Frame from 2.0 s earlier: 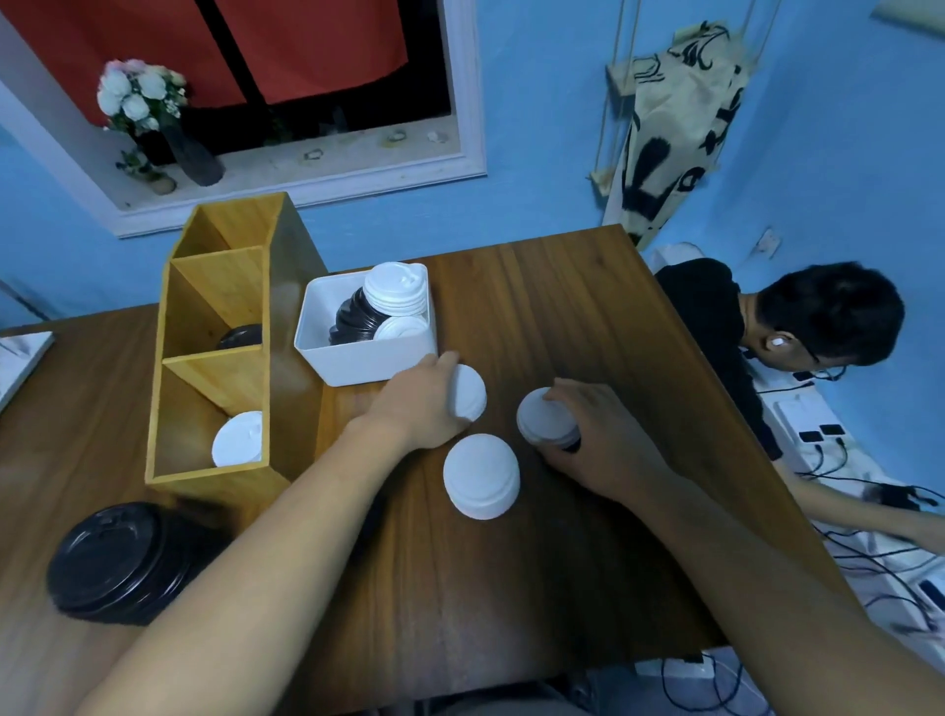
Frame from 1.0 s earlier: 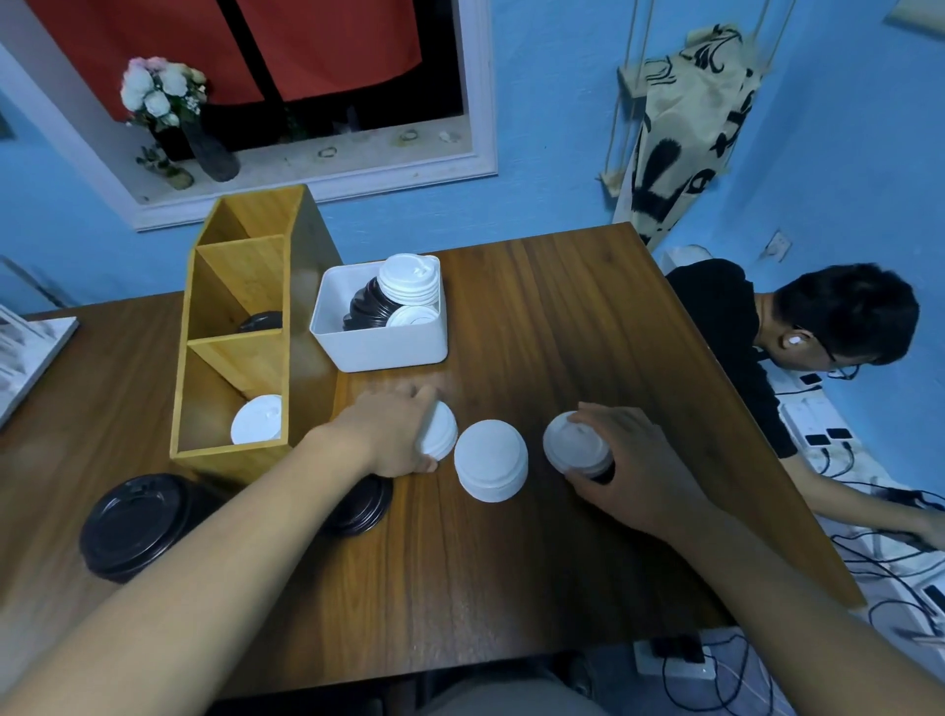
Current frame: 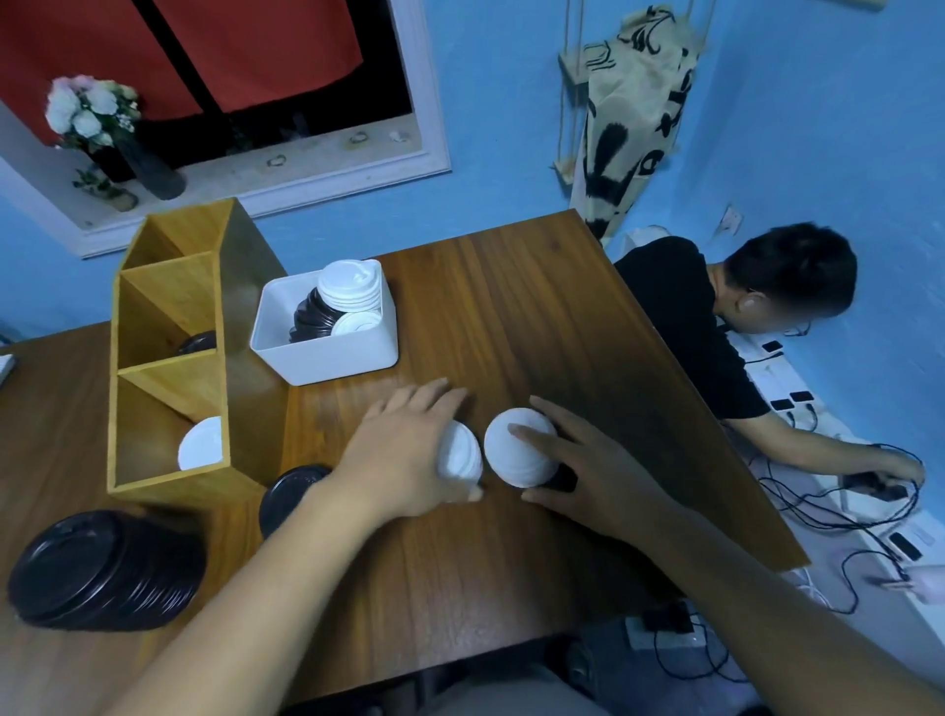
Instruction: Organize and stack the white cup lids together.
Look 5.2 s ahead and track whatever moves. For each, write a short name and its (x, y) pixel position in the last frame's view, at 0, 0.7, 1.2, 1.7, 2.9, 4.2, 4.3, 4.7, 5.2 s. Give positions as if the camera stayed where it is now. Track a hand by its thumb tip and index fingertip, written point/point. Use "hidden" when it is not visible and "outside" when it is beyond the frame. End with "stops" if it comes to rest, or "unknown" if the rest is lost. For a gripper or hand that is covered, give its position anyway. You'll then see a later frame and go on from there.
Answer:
stack of white cup lids: (521, 447) (538, 378) (533, 380) (505, 378) stops
stack of white cup lids: (456, 453) (485, 413) (458, 417) (397, 431) stops
stack of white cup lids: (350, 285) (350, 285) (350, 285) (347, 282) (348, 444) (335, 450) stops
stack of white cup lids: (356, 323) (356, 323) (356, 323) hidden (337, 290) (408, 423) stops
stack of white cup lids: hidden hidden hidden hidden hidden (351, 306) (344, 302) (307, 304) (385, 421)
left hand: (483, 489)/(468, 382) (509, 440)/(492, 359) (498, 453)/(465, 355) (367, 309)/(324, 256) (370, 463)/(338, 415) (347, 321)/(342, 324) (342, 316)/(338, 323) (284, 304)/(285, 314) (325, 313)/(322, 288)
right hand: (525, 491)/(515, 417) (543, 410)/(549, 357) (549, 397)/(544, 355) (465, 356)/(455, 329) (323, 297)/(354, 274) (412, 452)/(406, 405) (412, 450)/(411, 405) (340, 374)/(355, 291) (375, 462)/(379, 381)

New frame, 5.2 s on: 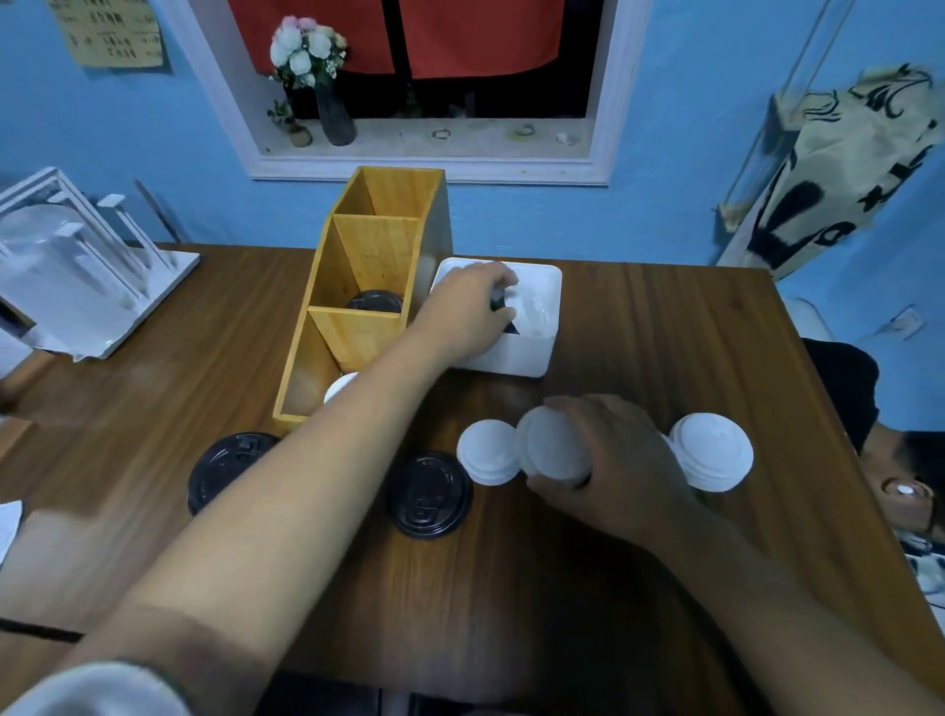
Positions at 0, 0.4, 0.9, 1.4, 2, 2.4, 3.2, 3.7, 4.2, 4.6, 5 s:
stack of white cup lids: (489, 452) (489, 452) (489, 452) (501, 452) (505, 450) (500, 444) (500, 453) (502, 455) (500, 466) (513, 462) (526, 464)
stack of white cup lids: (562, 446) (562, 446) (562, 446) (553, 449) (551, 450) (558, 427) (637, 460) hidden hidden hidden hidden
stack of white cup lids: (551, 444) (538, 517) (545, 526) (545, 526) (545, 526) (545, 526) (521, 533) (545, 488) (511, 455) (518, 452) hidden
stack of white cup lids: (529, 310) (533, 311) (501, 429) (501, 442) hidden hidden hidden hidden hidden hidden hidden
left hand: (508, 311)/(510, 284) (536, 326)/(531, 284) (520, 450)/(494, 404) (508, 477)/(488, 427) (511, 485)/(511, 409) (514, 490)/(492, 405) (503, 487)/(500, 422) (507, 489)/(506, 424) (501, 494)/(517, 418) (513, 507)/(529, 397) (531, 506)/(539, 413)
right hand: (530, 482)/(549, 399) (522, 561)/(528, 482) (547, 490)/(552, 453) (551, 478)/(543, 426) (548, 482)/(537, 421) (552, 466)/(551, 404) (509, 565)/(503, 489) (528, 525)/(530, 451) (500, 494)/(500, 428) (505, 499)/(516, 414) (692, 468)/(691, 391)

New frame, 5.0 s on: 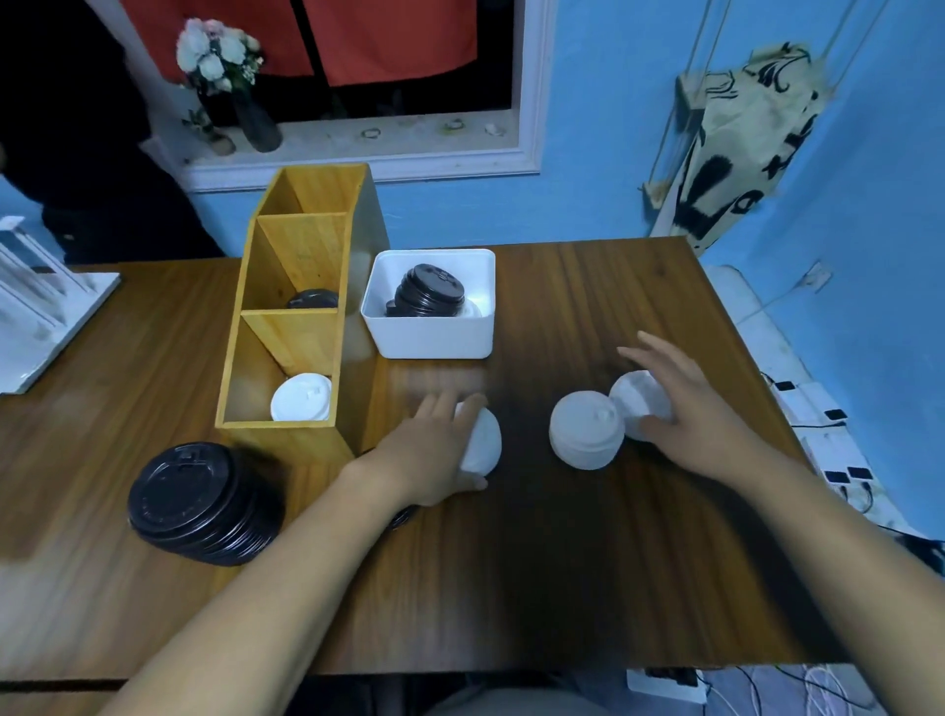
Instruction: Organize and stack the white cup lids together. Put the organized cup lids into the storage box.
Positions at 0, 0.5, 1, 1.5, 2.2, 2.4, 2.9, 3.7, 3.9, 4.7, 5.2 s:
stack of white cup lids: (639, 403) (643, 403) (657, 416) (627, 393) (613, 398) (609, 401) (598, 404) hidden hidden hidden hidden
stack of white cup lids: (586, 431) (586, 431) (598, 444) (597, 444) (599, 428) (597, 428) (590, 419) (404, 370) (408, 376) stops
stack of white cup lids: (478, 440) (510, 409) (602, 414) hidden hidden hidden hidden hidden hidden hidden hidden
left hand: (488, 479)/(486, 391) (518, 454)/(512, 378) (608, 449)/(612, 354) (620, 454)/(591, 339) (625, 457)/(598, 377) (621, 457)/(596, 380) (602, 441)/(587, 381) (410, 428)/(356, 361) (415, 445)/(381, 377) (524, 452)/(522, 410) (529, 464)/(512, 412)
right hand: (629, 422)/(620, 351) (628, 439)/(631, 373) (639, 448)/(653, 378) (603, 429)/(617, 351) (590, 440)/(596, 363) (587, 444)/(589, 366) (576, 447)/(580, 370) (384, 399)/(382, 336) (425, 359)/(430, 306) (490, 291)/(488, 281) (418, 289)/(447, 271)

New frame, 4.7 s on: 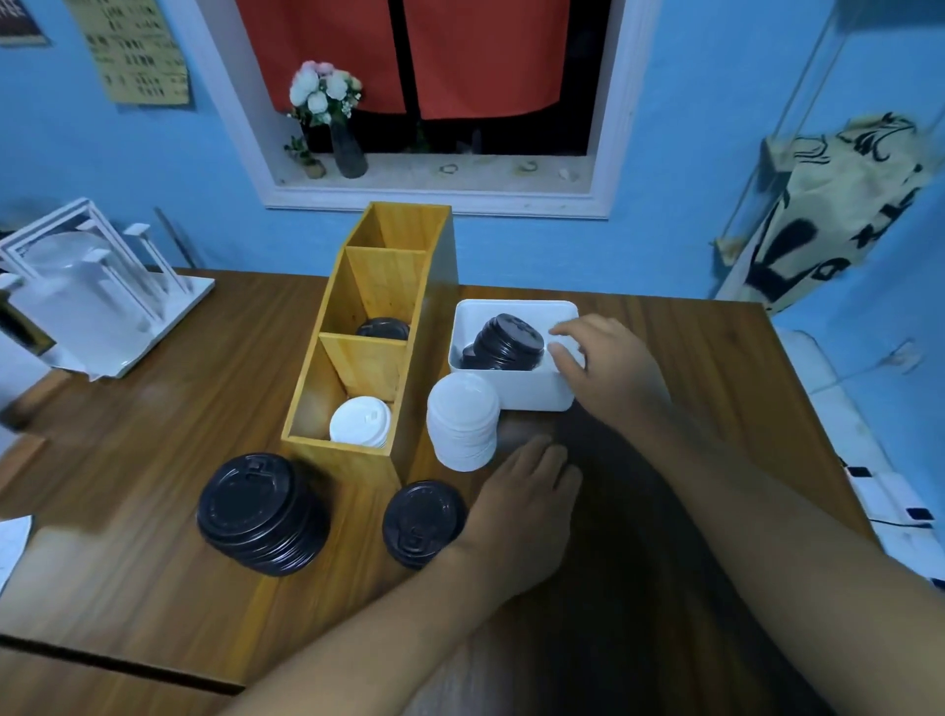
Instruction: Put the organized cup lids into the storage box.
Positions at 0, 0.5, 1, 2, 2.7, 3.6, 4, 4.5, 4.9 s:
short stack of black lids: (512, 340) (503, 326) (592, 471) (593, 468) (594, 470) (587, 469) (587, 469) (587, 469) (578, 469)
short stack of black lids: (490, 354) (490, 354) (490, 354) (522, 332) (538, 526) (511, 508) (514, 505) (515, 506) (525, 505)
short stack of black lids: hidden hidden (490, 356) (490, 356) (490, 356) (490, 356) (482, 353) (591, 451) (580, 460)
left hand: (572, 512)/(575, 467) (575, 524)/(562, 465) (556, 530)/(541, 480) (540, 354)/(504, 317) (554, 572)/(535, 493) (540, 535)/(519, 460) (535, 535)/(514, 456) (541, 542)/(513, 456) (555, 533)/(533, 464)
right hand: (557, 343)/(555, 332) (484, 331)/(514, 316) (579, 502)/(591, 452) (586, 493)/(591, 458) (600, 486)/(597, 463) (532, 367)/(523, 350) (469, 363)/(490, 346) (574, 475)/(584, 416) (565, 496)/(571, 447)

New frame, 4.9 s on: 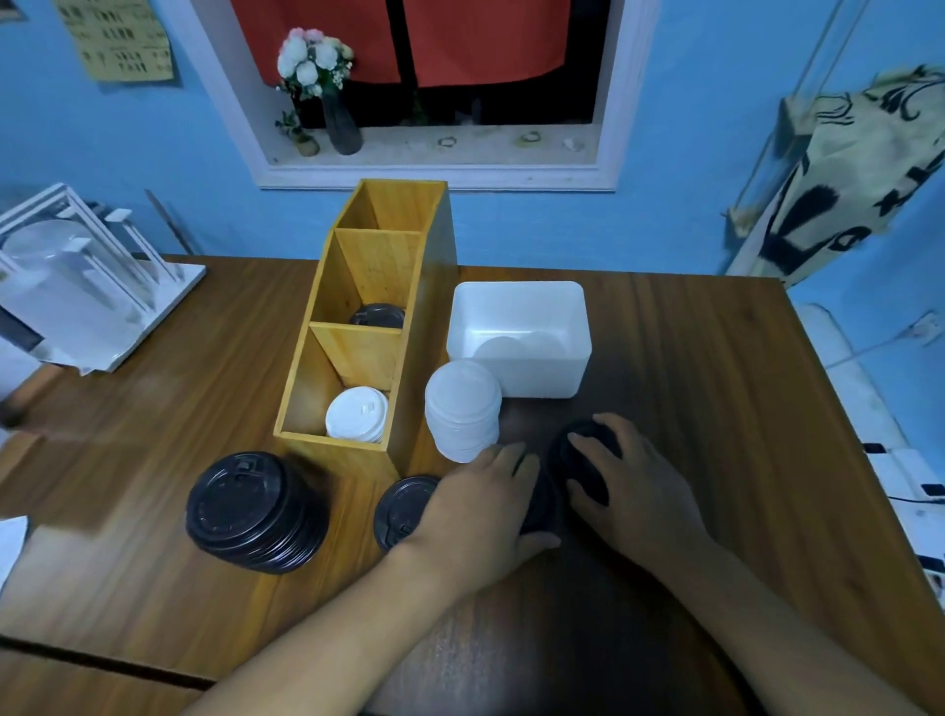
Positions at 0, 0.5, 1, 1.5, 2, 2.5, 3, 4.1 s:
stack of white cup lids: (501, 351) (534, 341) (507, 304) (463, 436) (533, 529) (609, 572) (607, 565) (598, 575)
stack of white cup lids: (540, 347) (540, 347) (540, 347) (529, 336) (551, 328) (668, 553) (685, 541) (600, 559)
short stack of black lids: (529, 499) (508, 493) stops
left hand: (561, 528)/(537, 456) (534, 353)/(509, 344) (533, 336)/(495, 283) (503, 473)/(462, 380) (567, 575)/(546, 459) (639, 627)/(612, 505) (607, 620)/(591, 519) (516, 592)/(528, 562)
right hand: (571, 487)/(577, 436) (588, 460)/(593, 421) (575, 364)/(572, 332) (534, 351)/(536, 337) (535, 370)/(536, 297) (644, 586)/(662, 488) (647, 569)/(683, 491) (577, 603)/(577, 518)

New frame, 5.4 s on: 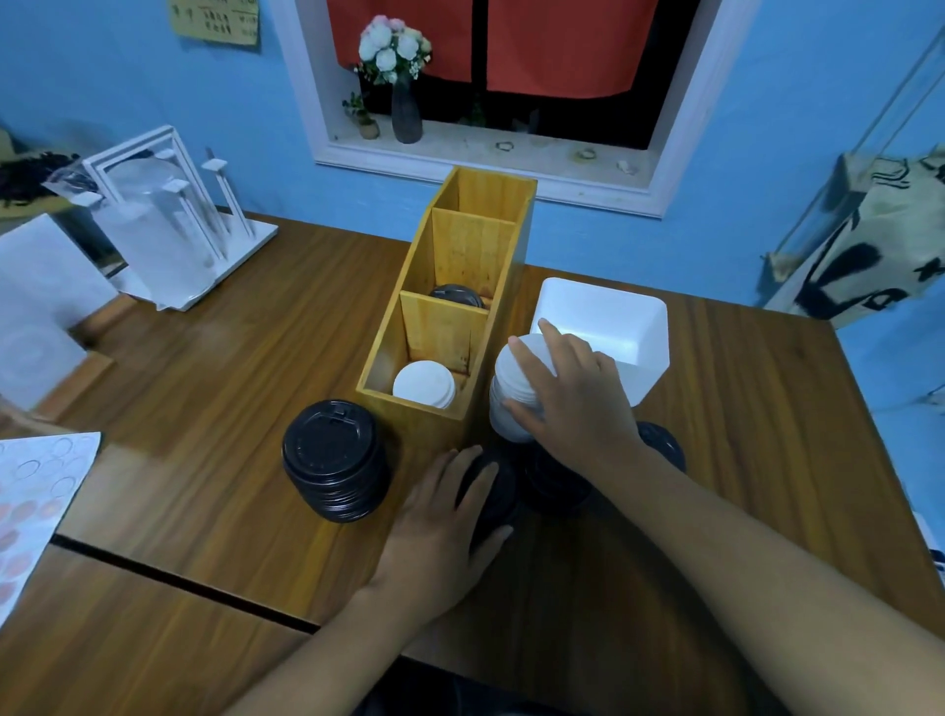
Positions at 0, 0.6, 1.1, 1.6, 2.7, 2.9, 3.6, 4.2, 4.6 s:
short stack of black lids: (660, 446) (660, 446) (660, 446) (660, 446) (635, 480) (588, 485) hidden hidden hidden
short stack of black lids: (555, 478) (555, 478) (561, 509) (561, 497) hidden hidden hidden hidden hidden
short stack of black lids: (483, 490) (487, 494) (492, 498) (545, 513) (575, 495) (570, 509) (573, 495) (571, 497) (611, 508)
tall stack of black lids: (335, 459) (335, 459) (335, 459) (335, 459) (335, 459) (335, 459) (335, 459) (341, 456) (471, 493)
left hand: (504, 522)/(485, 467) (510, 529)/(477, 455) (506, 542)/(473, 455) (563, 545)/(533, 443) (599, 543)/(559, 433) (582, 559)/(545, 435) (517, 553)/(513, 478) (374, 524)/(328, 429) (488, 562)/(463, 455)
right hand: (506, 399)/(522, 340) (545, 400)/(572, 341) (545, 539)/(572, 501) (536, 530)/(552, 476) (602, 509)/(627, 437) (564, 524)/(570, 445) (552, 526)/(552, 447) (553, 527)/(553, 449) (586, 539)/(602, 461)

